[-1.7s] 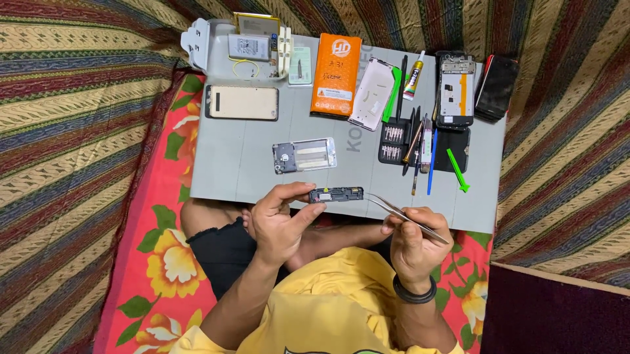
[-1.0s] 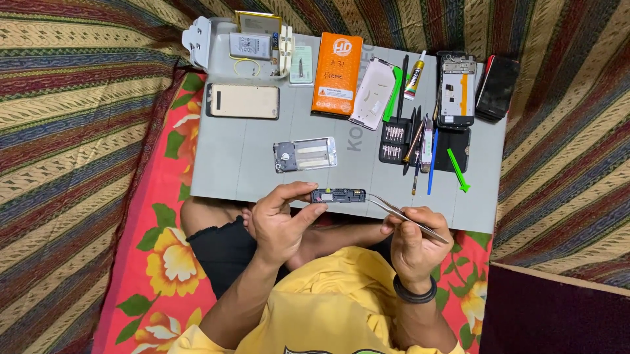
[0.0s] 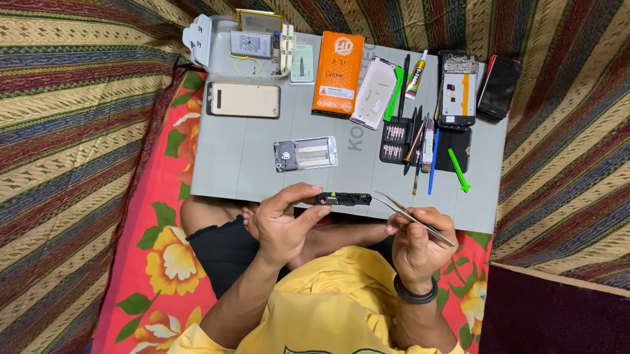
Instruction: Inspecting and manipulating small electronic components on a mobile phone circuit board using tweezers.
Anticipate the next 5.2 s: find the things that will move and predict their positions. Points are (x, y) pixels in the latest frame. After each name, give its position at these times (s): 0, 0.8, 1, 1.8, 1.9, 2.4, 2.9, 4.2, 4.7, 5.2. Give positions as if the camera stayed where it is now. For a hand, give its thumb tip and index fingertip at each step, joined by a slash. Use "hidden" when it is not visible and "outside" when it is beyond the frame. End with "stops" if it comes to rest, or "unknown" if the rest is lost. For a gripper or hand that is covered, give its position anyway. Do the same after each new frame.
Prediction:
small black phone circuit board module: (345, 199) (347, 201) (350, 203) (353, 210) (353, 210) (351, 210) (353, 209) (349, 202) (343, 196) (346, 197)
curved metal tweezers: (413, 218) (388, 241) (379, 239) (379, 235) (379, 235) (381, 233) (383, 231) (405, 192) (396, 197) (395, 201)
left hand: (332, 210)/(319, 190) (332, 217)/(324, 196) (333, 218)/(327, 197) (341, 219)/(333, 199) (341, 218)/(333, 198) (340, 217)/(334, 199) (342, 217)/(334, 198) (338, 213)/(328, 195) (334, 208)/(323, 191) (340, 208)/(334, 191)
right hand: (415, 224)/(418, 215) (383, 249)/(390, 238) (370, 245)/(375, 234) (374, 241)/(374, 237) (374, 241)/(373, 237) (376, 235)/(372, 233) (378, 235)/(375, 232) (417, 194)/(410, 184) (412, 198)/(403, 192) (409, 199)/(398, 194)

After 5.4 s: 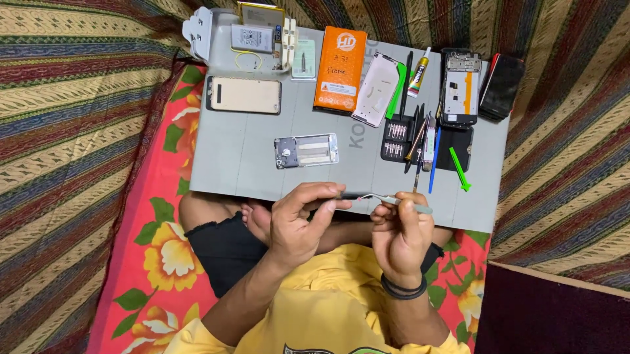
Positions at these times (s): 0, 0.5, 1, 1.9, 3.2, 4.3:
small black phone circuit board module: (350, 196) (351, 197) (352, 192) (348, 193) (358, 216) (363, 212)
curved metal tweezers: (396, 202) (398, 203) (393, 202) (394, 206) (389, 223) (394, 217)
left hand: (337, 202)/(338, 191) (335, 195)/(338, 185) (337, 196)/(339, 187) (345, 204)/(340, 191) (350, 217)/(347, 205) (354, 217)/(350, 207)
right hand: (411, 202)/(403, 195) (408, 203)/(402, 196) (401, 204)/(395, 196) (398, 207)/(395, 201) (361, 225)/(366, 207) (372, 219)/(373, 203)

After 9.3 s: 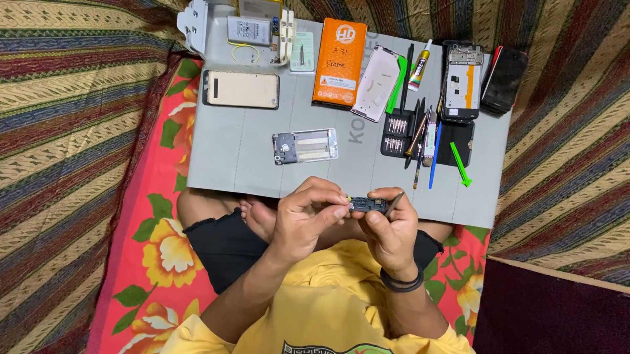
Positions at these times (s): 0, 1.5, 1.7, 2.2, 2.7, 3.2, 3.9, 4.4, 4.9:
small black phone circuit board module: (362, 205) (361, 192) (361, 192) (359, 193) (360, 194) (362, 194) (358, 200) (358, 204) (357, 207)
curved metal tweezers: (392, 206) (388, 209) (387, 206) (385, 203) (386, 203) (405, 212) (405, 211) (402, 212) (395, 220)
left hand: (345, 209)/(344, 200) (353, 208)/(353, 201) (355, 210)/(354, 203) (355, 212)/(353, 207) (354, 210)/(356, 205) (348, 208)/(349, 191) (351, 213)/(347, 190) (350, 216)/(342, 195) (353, 216)/(345, 197)
right hand: (371, 212)/(373, 194) (361, 207)/(356, 203) (362, 208)/(356, 205) (364, 211)/(360, 208) (364, 210)/(361, 207) (380, 196)/(383, 195) (374, 205)/(374, 205) (372, 208)/(370, 208) (366, 209)/(367, 205)

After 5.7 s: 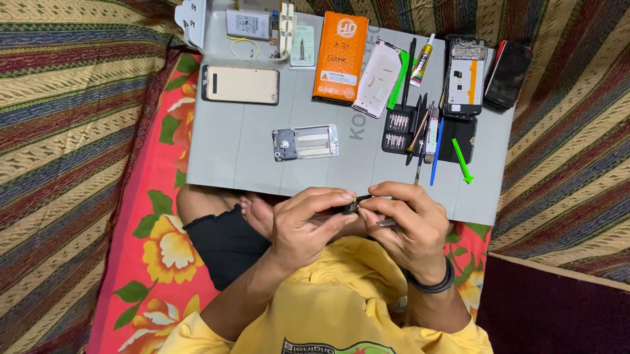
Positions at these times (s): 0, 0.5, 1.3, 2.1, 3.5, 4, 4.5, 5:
curved metal tweezers: (388, 223) (392, 223) (394, 223) (401, 213) (395, 223) (399, 218) (404, 216) (412, 213)
left hand: (356, 214)/(350, 198) (355, 216)/(348, 198) (356, 217)/(346, 198) (354, 225)/(350, 210) (341, 208)/(331, 188) (341, 212)/(332, 190) (344, 215)/(333, 192) (346, 217)/(335, 195)
right hand: (365, 203)/(361, 204) (366, 203)/(361, 207) (365, 204)/(362, 205) (363, 212)/(367, 209) (361, 212)/(365, 205) (361, 210)/(372, 201) (363, 208)/(376, 201) (368, 207)/(385, 196)

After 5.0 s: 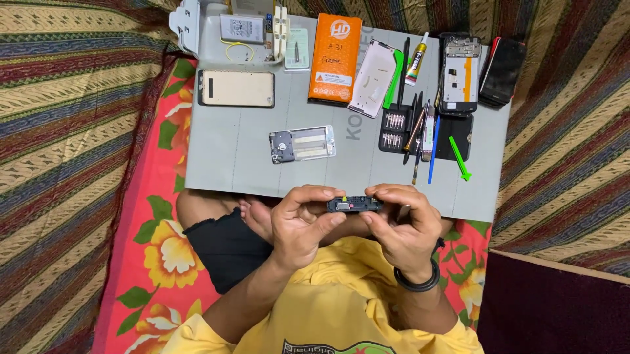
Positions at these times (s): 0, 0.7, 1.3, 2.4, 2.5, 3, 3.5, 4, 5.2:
curved metal tweezers: (404, 211) (408, 213) (408, 213) (406, 213) (407, 213) (404, 211) (400, 206) (401, 205) (391, 220)
left hand: (340, 218)/(328, 197) (343, 213)/(332, 191) (343, 213)/(332, 190) (342, 215)/(330, 193) (343, 215)/(330, 193) (343, 214)/(329, 193) (341, 207)/(326, 190) (340, 207)/(326, 188) (355, 221)/(349, 208)
right hand: (360, 208)/(377, 196) (364, 210)/(383, 199) (369, 214)/(387, 198) (369, 212)/(384, 196) (368, 212)/(384, 196) (366, 213)/(380, 197) (364, 206)/(376, 193) (367, 204)/(376, 190) (369, 206)/(366, 209)

